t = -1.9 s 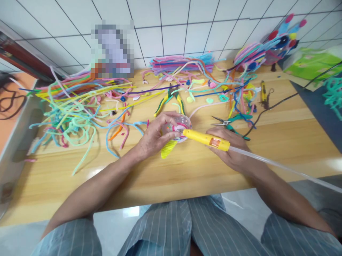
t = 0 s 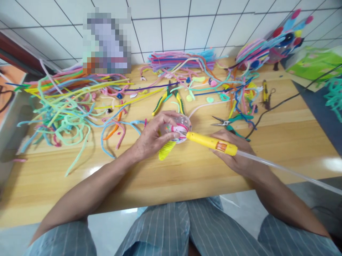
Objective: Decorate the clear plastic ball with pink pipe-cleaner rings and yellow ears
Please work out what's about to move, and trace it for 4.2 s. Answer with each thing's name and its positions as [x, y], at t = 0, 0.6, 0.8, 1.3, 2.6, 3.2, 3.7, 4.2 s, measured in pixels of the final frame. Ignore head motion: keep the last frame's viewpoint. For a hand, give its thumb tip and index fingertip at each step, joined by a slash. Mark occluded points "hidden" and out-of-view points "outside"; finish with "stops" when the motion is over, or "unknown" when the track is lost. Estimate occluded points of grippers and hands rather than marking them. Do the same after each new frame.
yellow hot glue gun: [213, 144] [213, 144] [214, 144] [214, 145] [214, 145] [214, 145] [321, 99] [318, 102]
left hand: [180, 138]/[176, 128] [179, 135]/[175, 127] [179, 135]/[175, 127] [179, 136]/[178, 135] [180, 134]/[177, 135] [181, 135]/[177, 136] [175, 131]/[171, 129] [175, 129]/[171, 116]
right hand: [212, 146]/[208, 143] [213, 147]/[207, 142] [213, 147]/[207, 142] [212, 147]/[207, 142] [213, 148]/[207, 142] [214, 148]/[207, 143] [290, 109]/[285, 110] [286, 103]/[285, 107]

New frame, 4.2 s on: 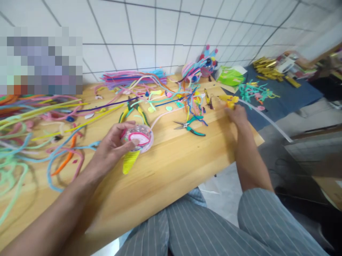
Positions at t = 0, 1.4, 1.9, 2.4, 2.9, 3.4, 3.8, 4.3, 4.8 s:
left hand: [140, 140]/[134, 129] [139, 143]/[138, 129] [143, 142]/[142, 136] [146, 144]/[146, 136] [145, 143]/[144, 135] [148, 144]/[146, 138] stops
right hand: [219, 104]/[220, 107] [149, 149]/[138, 141] [148, 144]/[143, 142] [150, 141]/[149, 142] [152, 140]/[148, 142] [150, 141]/[146, 144] [150, 143]/[145, 146] [151, 144]/[144, 147] [152, 141]/[150, 142]

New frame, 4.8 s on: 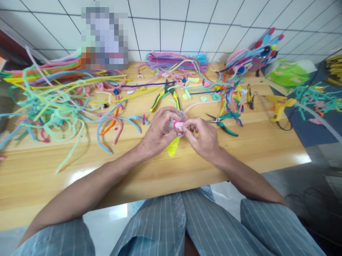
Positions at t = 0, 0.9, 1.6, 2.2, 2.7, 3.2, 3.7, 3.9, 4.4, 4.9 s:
left hand: [184, 129]/[182, 123] [179, 126]/[179, 123] [179, 124]/[179, 122] [181, 123]/[178, 121] [179, 120]/[174, 119] [175, 114]/[171, 116] [175, 120]/[171, 117] [178, 120]/[172, 117] [180, 121]/[172, 117] [179, 122]/[172, 118]
right hand: [185, 127]/[183, 127] [182, 124]/[188, 119] [181, 123]/[185, 116] [183, 122]/[184, 115] [193, 116]/[194, 113] [194, 111]/[196, 110] [181, 121]/[184, 114] [177, 124]/[183, 115] stops

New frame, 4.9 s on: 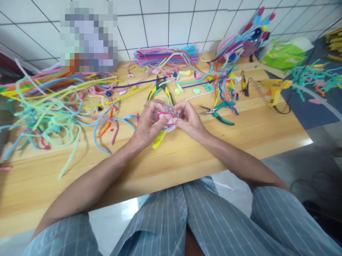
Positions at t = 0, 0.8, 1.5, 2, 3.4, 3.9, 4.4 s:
left hand: [170, 117]/[164, 114] [163, 109]/[163, 115] [169, 118]/[170, 115] [173, 123]/[169, 115] [171, 122]/[167, 114] [170, 123]/[167, 115] [166, 120]/[166, 113]

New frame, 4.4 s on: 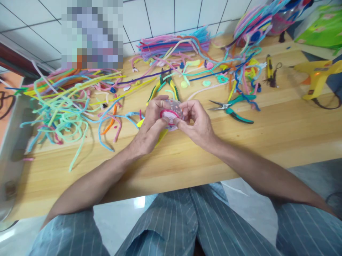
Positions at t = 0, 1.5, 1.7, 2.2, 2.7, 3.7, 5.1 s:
clear plastic ball with pink rings and yellow ears: [172, 114] [175, 117] [174, 114] [175, 114] [175, 114] [175, 127] [175, 127]
left hand: [168, 118]/[169, 109] [170, 112]/[173, 111] [168, 112]/[172, 110] [169, 110]/[172, 109] [168, 105]/[172, 107] [173, 125]/[176, 129] [146, 108]/[154, 114]
right hand: [170, 120]/[180, 109] [175, 118]/[182, 109] [174, 118]/[181, 108] [177, 116]/[181, 106] [178, 114]/[182, 106] [180, 120]/[187, 106] [152, 106]/[171, 92]

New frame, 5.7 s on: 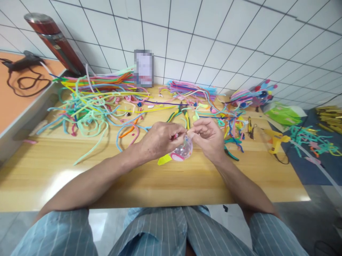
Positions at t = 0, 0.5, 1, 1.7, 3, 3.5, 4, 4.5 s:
left hand: [179, 134]/[183, 138] [182, 135]/[180, 142] [184, 133]/[187, 134] [184, 135]/[186, 136] [189, 132]/[188, 136] [187, 130]/[184, 136] [188, 131]/[187, 136] [190, 132]/[185, 138]
right hand: [185, 135]/[195, 126] [185, 137]/[193, 133] [191, 131]/[199, 127] [191, 132]/[197, 127] [187, 131]/[194, 127] [186, 133]/[192, 129] [189, 132]/[193, 129] [186, 136]/[189, 131]

